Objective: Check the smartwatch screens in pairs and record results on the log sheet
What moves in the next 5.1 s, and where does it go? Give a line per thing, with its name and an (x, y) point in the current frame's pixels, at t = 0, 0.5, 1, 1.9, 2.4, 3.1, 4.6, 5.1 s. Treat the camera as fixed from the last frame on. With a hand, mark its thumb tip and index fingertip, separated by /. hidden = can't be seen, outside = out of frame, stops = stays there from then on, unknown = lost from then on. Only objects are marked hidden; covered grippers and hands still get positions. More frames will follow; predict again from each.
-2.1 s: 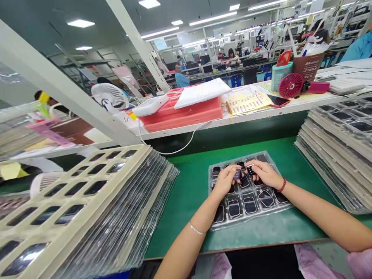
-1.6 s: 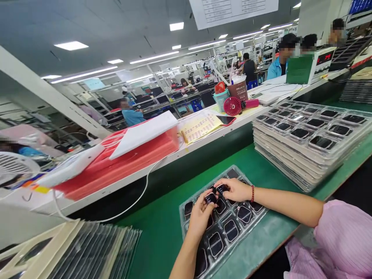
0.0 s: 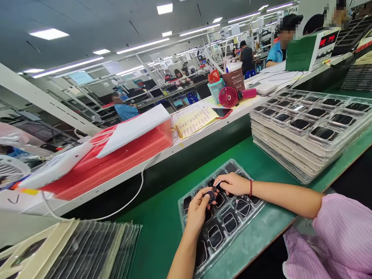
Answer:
left hand: (212, 195)/(212, 191) (213, 196)/(210, 188) (214, 198)/(210, 187) (215, 197)/(210, 184) (213, 197)/(209, 184) (214, 197)/(209, 183) (208, 192)/(211, 189) (212, 194)/(211, 184)
right hand: (222, 187)/(213, 190) (224, 188)/(213, 182) (226, 189)/(213, 184) (225, 189)/(213, 183) (225, 188)/(214, 181) (226, 189)/(214, 182) (220, 188)/(217, 189) (222, 190)/(217, 187)

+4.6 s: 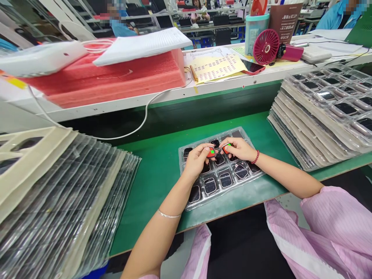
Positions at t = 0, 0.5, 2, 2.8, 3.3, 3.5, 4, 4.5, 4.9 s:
pink-cased square smartwatch: (210, 153) (211, 149) (209, 149) (209, 149) (209, 150) (209, 149) (207, 145) (196, 141) (210, 147)
pink-cased square smartwatch: (227, 148) (228, 146) (226, 146) (225, 146) (223, 147) (224, 147) (226, 141) (233, 130) (227, 144)
left hand: (212, 146)/(214, 146) (215, 150)/(214, 141) (216, 155)/(214, 145) (216, 155)/(213, 144) (214, 155)/(213, 144) (214, 155)/(213, 143) (214, 152)/(208, 138) (189, 136)/(207, 140) (216, 152)/(213, 141)
right hand: (224, 148)/(220, 148) (224, 150)/(220, 146) (227, 151)/(219, 145) (227, 151)/(217, 144) (228, 152)/(216, 143) (228, 152)/(216, 142) (224, 150)/(219, 133) (235, 127)/(223, 135) (224, 151)/(220, 141)

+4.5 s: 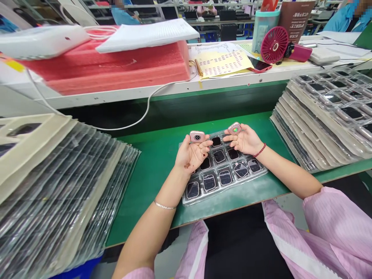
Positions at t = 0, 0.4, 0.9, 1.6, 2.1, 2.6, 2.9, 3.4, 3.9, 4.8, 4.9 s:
pink-cased square smartwatch: (197, 137) (211, 144) (212, 148) (212, 148) (213, 147) (213, 148) (213, 148) (212, 147) (213, 148) (212, 145) (212, 149)
pink-cased square smartwatch: (235, 129) (228, 141) (227, 145) (227, 144) (227, 143) (228, 145) (228, 144) (227, 145) (227, 145) (227, 142) (227, 147)
left hand: (190, 132)/(208, 137) (217, 149)/(214, 138) (216, 150)/(215, 141) (216, 152)/(217, 141) (215, 154)/(216, 140) stops
right hand: (237, 125)/(225, 133) (225, 149)/(221, 138) (226, 150)/(220, 142) (225, 150)/(220, 144) (228, 149)/(221, 141) (227, 150)/(221, 142) stops

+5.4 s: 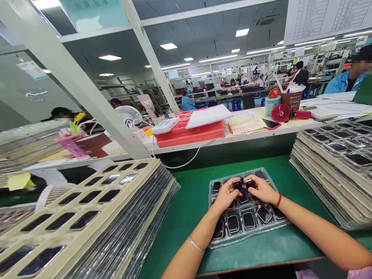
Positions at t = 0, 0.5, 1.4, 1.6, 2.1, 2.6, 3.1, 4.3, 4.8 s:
pink-cased square smartwatch: (237, 185) (237, 186) (237, 184) (236, 182) (229, 177) (233, 225) (231, 173) (230, 180) (232, 177)
pink-cased square smartwatch: (249, 184) (250, 184) (250, 183) (250, 181) (251, 184) (250, 180) (250, 174) (239, 173) (247, 176)
left hand: (239, 192)/(240, 179) (239, 192)/(241, 179) (240, 192)/(239, 177) (242, 191)/(237, 176) (225, 174)/(235, 175) (210, 236)/(254, 221) (230, 182)/(238, 170) (239, 183)/(234, 176) (238, 184)/(236, 175)
right hand: (250, 189)/(244, 182) (250, 188)/(243, 180) (251, 188)/(244, 180) (251, 188)/(244, 180) (250, 188)/(244, 181) (251, 175)/(245, 172) (254, 170)/(246, 169) (239, 177)/(233, 170) (247, 183)/(242, 175)

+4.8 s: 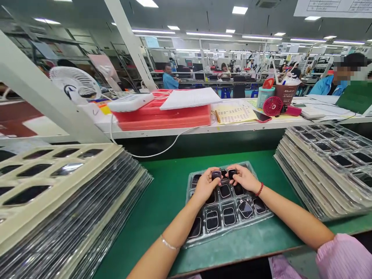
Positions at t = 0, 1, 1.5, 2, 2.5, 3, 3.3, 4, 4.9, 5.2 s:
pink-cased square smartwatch: (232, 174) (271, 170) (255, 167) (242, 165) (230, 164) (230, 174) (230, 175) (231, 175) (230, 174) (229, 169)
right hand: (232, 182)/(227, 173) (252, 119)/(221, 130) unknown

